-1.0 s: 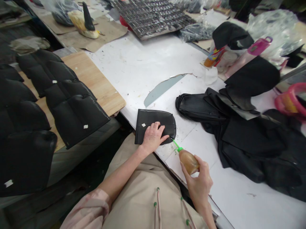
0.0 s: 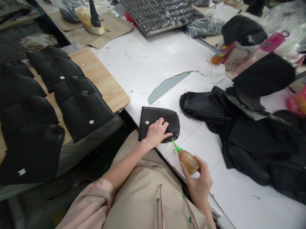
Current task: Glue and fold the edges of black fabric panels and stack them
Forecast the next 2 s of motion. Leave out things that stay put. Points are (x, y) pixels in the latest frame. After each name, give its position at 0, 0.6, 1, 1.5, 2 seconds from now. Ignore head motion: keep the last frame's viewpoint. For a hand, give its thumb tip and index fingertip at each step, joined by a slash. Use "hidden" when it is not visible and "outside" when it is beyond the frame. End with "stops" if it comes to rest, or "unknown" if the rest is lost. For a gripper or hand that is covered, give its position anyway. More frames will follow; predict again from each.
glue squeeze bottle with green nozzle: (188, 161) (183, 162) (180, 161) (173, 159) (164, 158)
left hand: (171, 134)/(167, 126) (171, 134)/(167, 126) (158, 127)/(159, 123) (142, 130)/(140, 134) (143, 130)/(140, 135)
right hand: (183, 163)/(195, 157) (178, 164)/(189, 157) (175, 164)/(186, 156) (169, 162)/(178, 153) (160, 161)/(168, 150)

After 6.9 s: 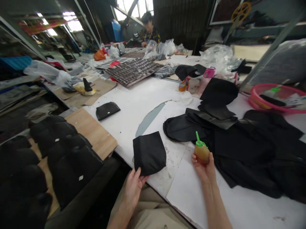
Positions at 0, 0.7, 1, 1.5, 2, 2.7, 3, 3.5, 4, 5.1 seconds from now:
glue squeeze bottle with green nozzle: (202, 152) (201, 150) (200, 150) (200, 150) (199, 150) (199, 150) (192, 151) (178, 147) (175, 144) (176, 147)
black fabric panel with white sticker: (149, 153) (149, 157) (150, 160) (146, 146) (147, 143) (154, 166) (154, 162) stops
left hand: (141, 166)/(142, 163) (152, 176)/(155, 179) (137, 148)/(138, 151) (147, 145)/(146, 146) (144, 136)/(144, 138) (155, 143)/(153, 144) (153, 142)/(153, 141) (160, 150)/(158, 140) stops
right hand: (210, 152)/(201, 147) (209, 151)/(200, 146) (209, 151)/(200, 145) (208, 152)/(199, 145) (208, 152)/(199, 145) (207, 152)/(199, 145) (196, 151)/(193, 147) (176, 149)/(183, 142) (171, 147)/(179, 138) (172, 149)/(178, 141)

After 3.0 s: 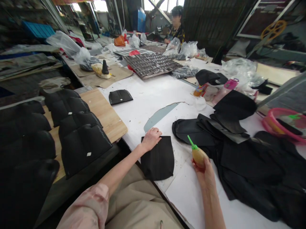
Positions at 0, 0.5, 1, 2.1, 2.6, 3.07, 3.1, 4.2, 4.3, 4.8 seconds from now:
glue squeeze bottle with green nozzle: (199, 156) (187, 149) (184, 146) (185, 149) (186, 153) (188, 159) (188, 159) (191, 171) (191, 172) (193, 178)
left hand: (161, 138)/(161, 137) (167, 147)/(166, 138) (166, 148)/(167, 138) (167, 147)/(167, 138) (166, 147)/(167, 138) (166, 147)/(167, 139) (166, 147)/(167, 139) (171, 173)/(171, 165) stops
right hand: (205, 157)/(200, 153) (185, 151)/(192, 145) (180, 147)/(188, 141) (181, 149)/(188, 143) (183, 154)/(190, 148) (184, 161)/(192, 153) (184, 161)/(192, 154) (186, 173)/(195, 165) (187, 174)/(195, 166) (188, 181)/(197, 172)

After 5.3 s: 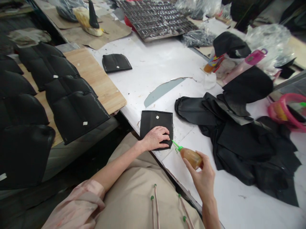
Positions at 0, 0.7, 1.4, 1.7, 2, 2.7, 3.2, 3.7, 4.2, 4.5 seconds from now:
glue squeeze bottle with green nozzle: (191, 157) (190, 163) (192, 157) (193, 157) (193, 157) (193, 158) (193, 153) (205, 159) (199, 159) (193, 159)
left hand: (169, 146)/(169, 141) (167, 146)/(168, 141) (167, 146)/(169, 140) (167, 146)/(169, 140) (167, 146)/(169, 140) (167, 146)/(169, 140) (168, 146)/(169, 140) (170, 143)/(171, 137) (174, 137)/(171, 132) (173, 137)/(171, 132)
right hand: (186, 160)/(195, 152) (186, 166)/(195, 159) (190, 162)/(194, 152) (191, 163)/(195, 152) (191, 162)/(195, 152) (192, 162)/(195, 152) (191, 157)/(196, 147) (216, 164)/(203, 150) (196, 161)/(205, 154) (189, 162)/(199, 155)

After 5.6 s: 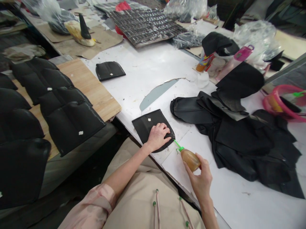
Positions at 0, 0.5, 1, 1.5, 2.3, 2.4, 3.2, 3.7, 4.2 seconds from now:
glue squeeze bottle with green nozzle: (189, 159) (188, 160) (187, 162) (185, 163) (178, 167) (177, 167) (175, 166) (175, 167) (181, 166)
left hand: (170, 138)/(169, 134) (170, 138)/(168, 133) (170, 138)/(169, 134) (159, 146)/(161, 137) (159, 145)/(162, 137) (160, 145)/(162, 136) (161, 144)/(163, 135) stops
right hand: (186, 163)/(196, 154) (185, 163)/(193, 154) (184, 166)/(191, 156) (183, 168)/(190, 158) (176, 172)/(183, 160) (176, 171)/(182, 160) (172, 172)/(178, 159) (173, 172)/(179, 160) (182, 168)/(184, 159)

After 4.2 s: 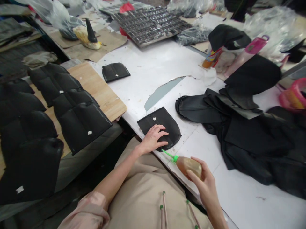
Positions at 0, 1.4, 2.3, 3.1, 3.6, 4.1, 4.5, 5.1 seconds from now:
glue squeeze bottle with green nozzle: (188, 167) (196, 165) (194, 165) (196, 165) (191, 168) (188, 169) (187, 170) (183, 169)
left hand: (167, 143)/(169, 135) (173, 139)/(169, 137) (173, 140)/(169, 137) (173, 139)/(169, 137) (173, 140)/(169, 137) (174, 139)/(169, 136) (175, 138)/(170, 135) (144, 137)/(139, 136)
right hand: (189, 169)/(191, 159) (193, 167)/(202, 159) (191, 168)/(199, 159) (192, 169)/(201, 160) (188, 171)/(197, 162) (184, 173)/(193, 163) (183, 173)/(192, 163) (179, 174)/(188, 163)

